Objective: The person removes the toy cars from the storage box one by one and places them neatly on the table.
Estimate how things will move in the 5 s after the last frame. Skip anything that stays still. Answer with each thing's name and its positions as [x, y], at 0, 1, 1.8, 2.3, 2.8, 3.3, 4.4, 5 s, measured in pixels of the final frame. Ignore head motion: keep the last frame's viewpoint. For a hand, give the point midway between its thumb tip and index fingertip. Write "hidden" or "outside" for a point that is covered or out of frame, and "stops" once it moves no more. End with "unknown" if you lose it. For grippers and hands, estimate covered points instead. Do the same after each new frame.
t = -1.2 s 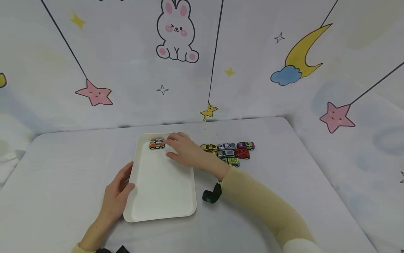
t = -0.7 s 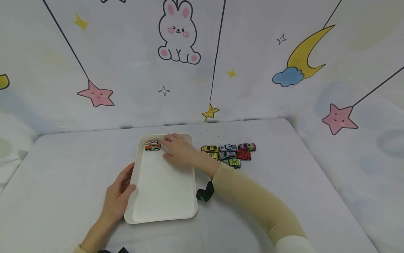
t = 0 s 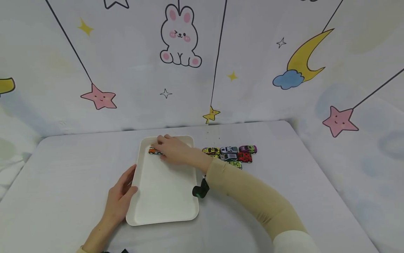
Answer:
orange and white toy car: [156, 150] [162, 156] [174, 161] [188, 158] [214, 159] [236, 159] [246, 163] [250, 165]
right hand: [157, 153] [165, 157] [178, 162] [192, 160] [220, 160] [240, 160] [250, 163] [256, 165]

